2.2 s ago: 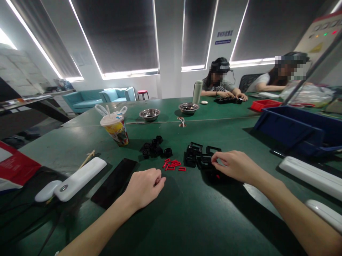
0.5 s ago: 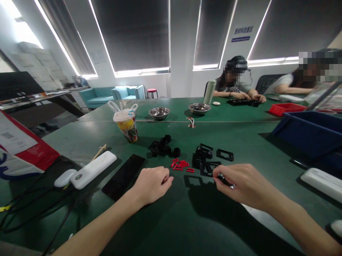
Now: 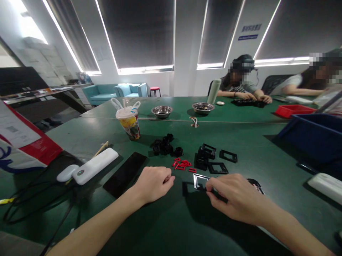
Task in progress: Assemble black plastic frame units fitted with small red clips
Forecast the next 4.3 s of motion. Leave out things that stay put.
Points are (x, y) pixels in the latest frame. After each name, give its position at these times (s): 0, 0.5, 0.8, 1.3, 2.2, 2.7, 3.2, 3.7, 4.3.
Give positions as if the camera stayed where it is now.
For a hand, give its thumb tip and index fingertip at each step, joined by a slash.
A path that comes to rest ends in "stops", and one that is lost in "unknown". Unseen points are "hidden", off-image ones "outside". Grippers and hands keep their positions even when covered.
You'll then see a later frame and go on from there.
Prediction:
black rectangular plastic frame: (203, 183) (195, 190) (194, 192) (192, 194) stops
left hand: (172, 177)/(164, 183) (176, 182)/(169, 186) (183, 193)/(178, 186) (185, 202)/(181, 186) (183, 198)/(181, 184) (183, 200)/(182, 186) (175, 177)/(172, 167) (156, 155)/(155, 148) (159, 159)/(158, 150)
right hand: (212, 191)/(210, 195) (205, 199)/(204, 202) (203, 201)/(202, 205) (201, 201)/(200, 205) (198, 204)/(197, 188) stops

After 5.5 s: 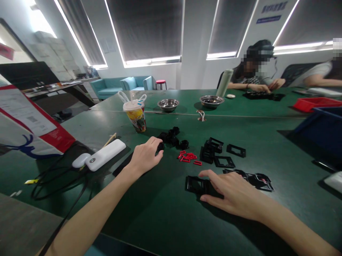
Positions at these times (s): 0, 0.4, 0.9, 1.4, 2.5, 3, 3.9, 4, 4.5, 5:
black round plastic insert: (160, 147) (161, 148) (161, 151) (162, 154) (165, 160) (168, 165) (175, 176) (174, 177) (174, 179) (175, 180)
left hand: (161, 150)/(162, 143) (160, 150)/(162, 144) (161, 155)/(163, 146) (163, 159)/(165, 149) (166, 165)/(166, 157) (171, 170)/(178, 163) (180, 185)/(177, 175) (181, 186)/(179, 175) (185, 191)/(186, 169) (181, 193)/(187, 168)
right hand: (203, 195)/(200, 178) (202, 195)/(200, 178) (203, 195)/(200, 179) (203, 195)/(200, 178) (203, 194)/(200, 178) (204, 195)/(200, 178) (203, 194)/(200, 177) (204, 195)/(200, 178) (210, 199)/(200, 178) (212, 201)/(203, 176)

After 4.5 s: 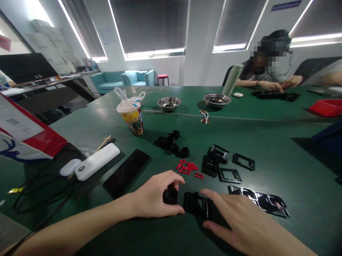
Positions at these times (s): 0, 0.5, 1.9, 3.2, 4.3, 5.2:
black round plastic insert: (170, 196) (171, 198) (171, 197) (179, 208) stops
left hand: (182, 211)/(184, 185) (177, 213)/(185, 184) (163, 200)/(169, 193) (173, 213)/(176, 205) (172, 211)/(173, 206) (171, 210)/(174, 206)
right hand: (211, 220)/(201, 195) (213, 221)/(204, 194) (207, 218)/(202, 196) (186, 214)/(180, 199) (189, 214)/(180, 198) (206, 227)/(202, 199)

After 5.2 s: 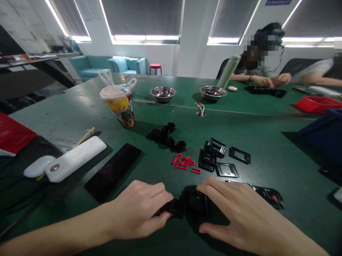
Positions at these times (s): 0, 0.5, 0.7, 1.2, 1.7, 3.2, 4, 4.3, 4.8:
black rectangular plastic frame: (197, 202) (196, 204) (195, 206) (197, 208) (202, 218) (188, 218) (182, 215) (181, 211) (180, 212)
black round plastic insert: (177, 208) (176, 208) (177, 207) (177, 205) (177, 205) (167, 214) (176, 214) stops
left hand: (166, 210)/(169, 206) (167, 210)/(170, 205) (168, 209)/(171, 204) (169, 208)/(170, 203) (170, 208)/(170, 202) (178, 227)/(179, 191) (179, 233)/(180, 195) (178, 229)/(179, 195) (178, 226)/(178, 193)
right hand: (203, 226)/(200, 197) (206, 223)/(202, 198) (208, 219)/(201, 202) (209, 216)/(203, 204) (214, 226)/(206, 210) (198, 220)/(195, 205) (191, 226)/(188, 199) stops

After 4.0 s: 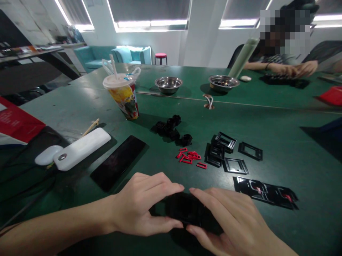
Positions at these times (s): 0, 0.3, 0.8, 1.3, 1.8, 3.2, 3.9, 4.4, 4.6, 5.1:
left hand: (183, 226)/(185, 189) (183, 222)/(184, 189) (182, 220)/(182, 187) (182, 221)/(181, 192) (181, 219)/(179, 193) (178, 218)/(176, 194) (178, 218)/(176, 195) (179, 216)/(176, 194) (182, 221)/(180, 192) (176, 210)/(180, 196)
right hand: (196, 221)/(193, 193) (196, 219)/(193, 192) (196, 218)/(194, 193) (196, 217)/(193, 194) (195, 217)/(191, 194) (192, 216)/(190, 196) stops

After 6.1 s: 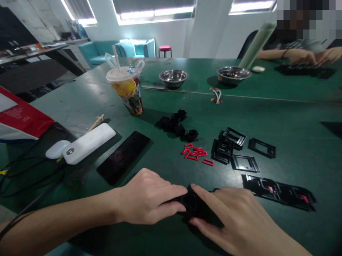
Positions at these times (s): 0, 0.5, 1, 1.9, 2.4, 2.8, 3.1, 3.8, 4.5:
black rectangular plastic frame: (191, 202) (187, 194) (188, 200) (193, 194) (193, 195) (192, 195) (192, 196) stops
black round plastic insert: (190, 201) (186, 191) (188, 198) (192, 192) (192, 192) (191, 192) (190, 193) (190, 194) (190, 196)
left hand: (184, 206)/(185, 195) (182, 192)/(184, 184) (184, 197)/(183, 193) (178, 200)/(183, 191) (179, 200)/(181, 196) (179, 200)/(180, 196) (181, 202)/(180, 198) (180, 202)/(180, 199) (179, 205)/(181, 202)
right hand: (198, 213)/(193, 191) (199, 210)/(192, 183) (206, 205)/(202, 209) (206, 200)/(203, 196) (207, 201)/(201, 202) (206, 201)/(201, 205) (204, 202)/(201, 207) (203, 204)/(201, 210) (203, 205)/(202, 214)

